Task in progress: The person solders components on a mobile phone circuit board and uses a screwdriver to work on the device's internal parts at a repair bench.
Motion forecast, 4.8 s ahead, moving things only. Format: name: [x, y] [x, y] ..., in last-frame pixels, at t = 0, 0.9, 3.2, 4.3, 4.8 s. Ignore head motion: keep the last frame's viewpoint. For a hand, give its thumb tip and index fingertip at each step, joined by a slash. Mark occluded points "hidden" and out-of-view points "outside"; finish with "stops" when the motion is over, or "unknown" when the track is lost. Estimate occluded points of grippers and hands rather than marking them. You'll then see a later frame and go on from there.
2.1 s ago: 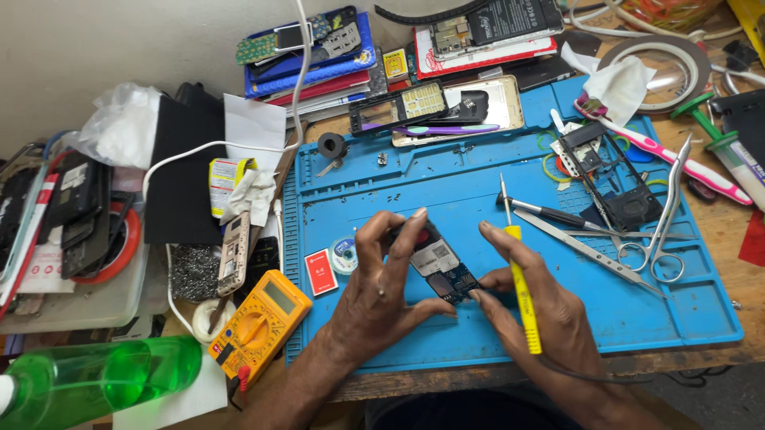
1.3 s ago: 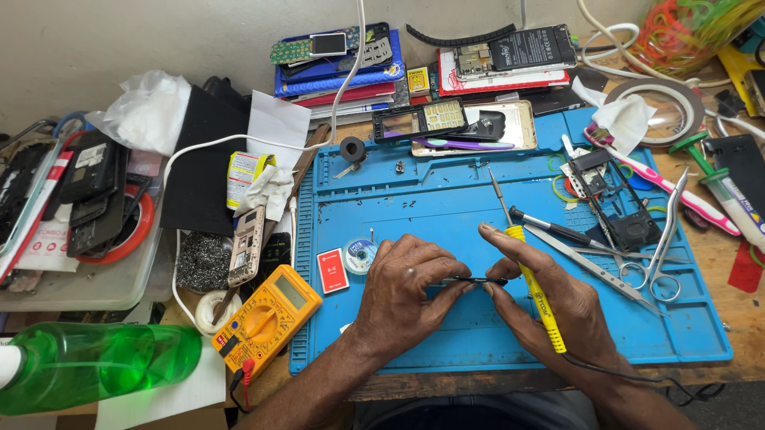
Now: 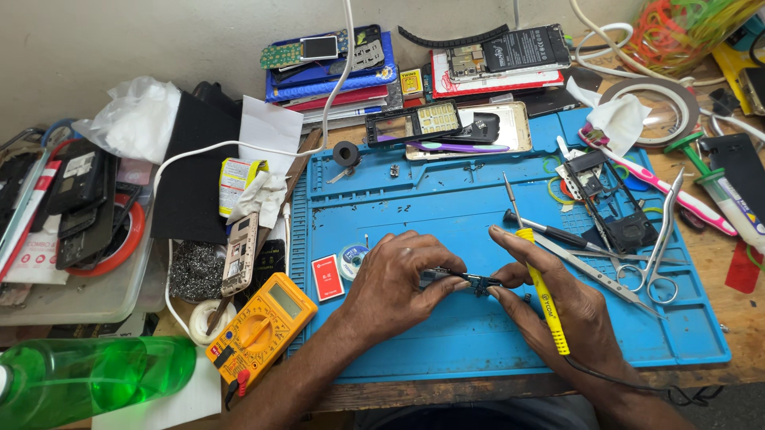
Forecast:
blue phone circuit board: [454, 277] [449, 282] [420, 274] hidden hidden
slim yellow soldering iron: [538, 277] [591, 295] outside outside outside
left hand: [464, 289]/[457, 278] [465, 287]/[458, 284] [450, 268]/[444, 260] unknown
right hand: [494, 300]/[503, 235] [546, 290]/[556, 238] outside outside outside

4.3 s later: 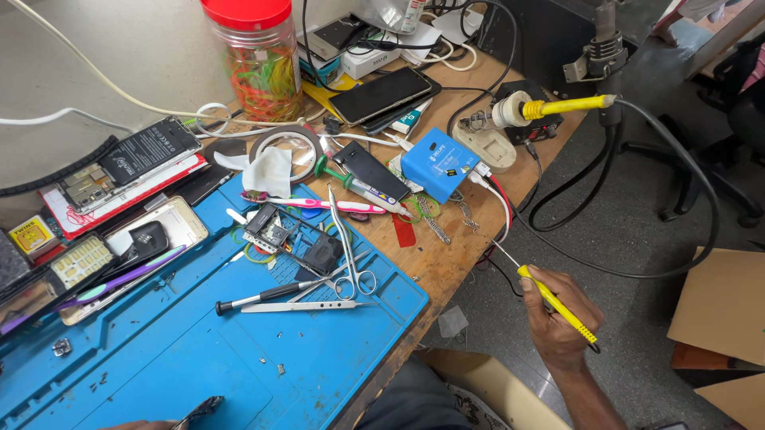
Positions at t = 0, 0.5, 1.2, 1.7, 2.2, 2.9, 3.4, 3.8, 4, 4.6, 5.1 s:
blue phone circuit board: hidden hidden [153, 420] outside outside stops
slim yellow soldering iron: [547, 295] [547, 296] [577, 293] [285, 315] [268, 346] [265, 350] [263, 349] [266, 346] [269, 336] [263, 347] [264, 349]
right hand: [527, 279]/[532, 269] [526, 282]/[530, 270] [518, 276]/[523, 267] [263, 326]/[249, 327] [240, 358]/[225, 359] [238, 361]/[220, 363] [235, 364]/[222, 363] [232, 357]/[223, 356] [236, 349]/[227, 348] [230, 361]/[222, 357] [230, 364]/[222, 356]

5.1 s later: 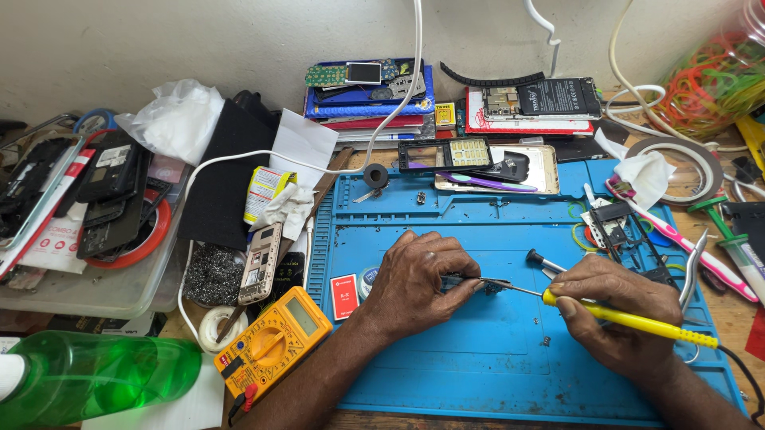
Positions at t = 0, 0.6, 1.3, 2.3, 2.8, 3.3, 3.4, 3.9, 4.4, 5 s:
blue phone circuit board: [459, 281] [459, 281] [459, 281] [459, 279] [460, 279] [474, 271] [473, 277] [426, 263] stops
slim yellow soldering iron: [605, 314] [601, 314] [603, 313] [603, 311] [625, 307] outside outside outside outside outside
left hand: [482, 287]/[470, 285] [481, 288]/[471, 285] [481, 288]/[470, 284] [481, 287]/[470, 282] [482, 289]/[472, 281] [493, 277]/[487, 268] [490, 281]/[482, 270] [425, 268]/[422, 259] [420, 260]/[414, 252] [420, 266]/[415, 258]
right hand: [559, 296]/[560, 286] [555, 298]/[556, 288] [555, 297]/[557, 287] [558, 295]/[560, 286] [584, 291]/[582, 286] outside outside outside outside outside

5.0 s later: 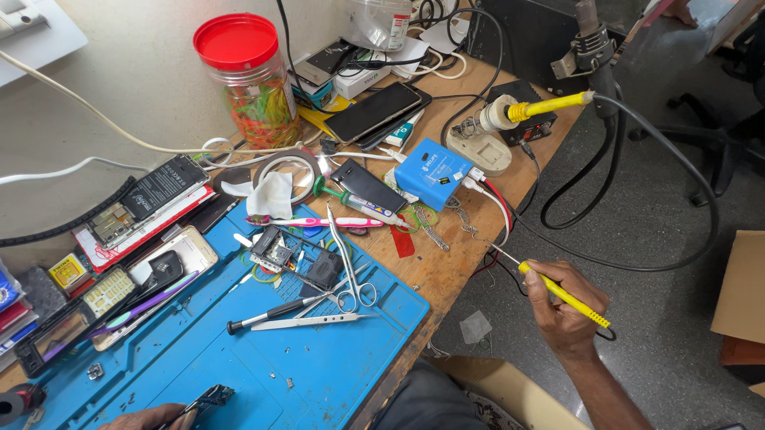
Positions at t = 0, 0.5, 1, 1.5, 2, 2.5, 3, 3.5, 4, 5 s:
blue phone circuit board: [194, 407] [187, 407] [182, 412] [187, 411] [183, 410] [170, 426] outside stops
slim yellow soldering iron: [553, 287] [549, 286] [543, 284] [544, 284] [549, 286] [555, 283] [298, 353] [277, 363] [275, 367] [273, 357]
left hand: [191, 416]/[185, 412] [195, 406]/[182, 405] [190, 417]/[180, 409] [196, 414]/[182, 413] [190, 420]/[179, 412] [191, 412]/[179, 411] outside outside outside outside
right hand: [530, 270]/[531, 264] [531, 269]/[531, 262] [524, 266]/[524, 260] [523, 268]/[524, 261] [527, 269]/[526, 262] [516, 275]/[514, 272] [272, 360]/[254, 356] [252, 377]/[235, 374] [251, 382]/[235, 379] [251, 371]/[237, 372]

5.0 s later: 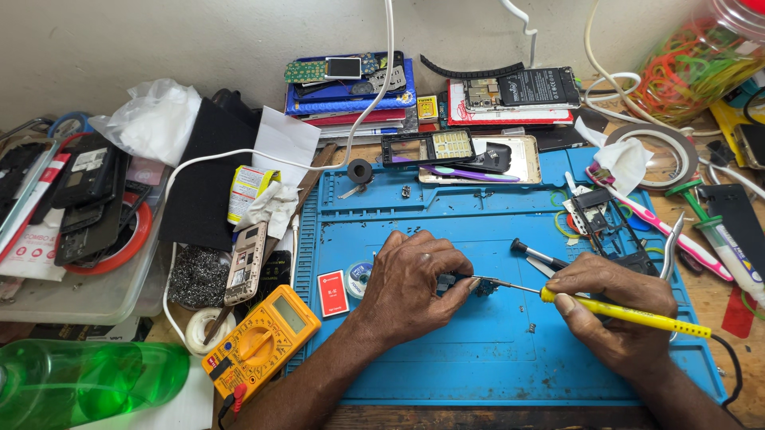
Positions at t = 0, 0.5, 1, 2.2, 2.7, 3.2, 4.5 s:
slim yellow soldering iron: [604, 308] [605, 309] [605, 307] [593, 299] [586, 291] [596, 287] [579, 283]
left hand: [473, 287]/[464, 284] [473, 287]/[464, 283] [473, 287]/[463, 284] [460, 307]/[462, 259] [460, 304]/[464, 259] [461, 303]/[473, 264] [462, 303]/[473, 265]
right hand: [565, 297]/[557, 287] [566, 297]/[558, 287] [565, 293]/[558, 285] [554, 284]/[552, 256] [548, 288]/[548, 252] [553, 289]/[551, 262] [538, 286]/[532, 266]

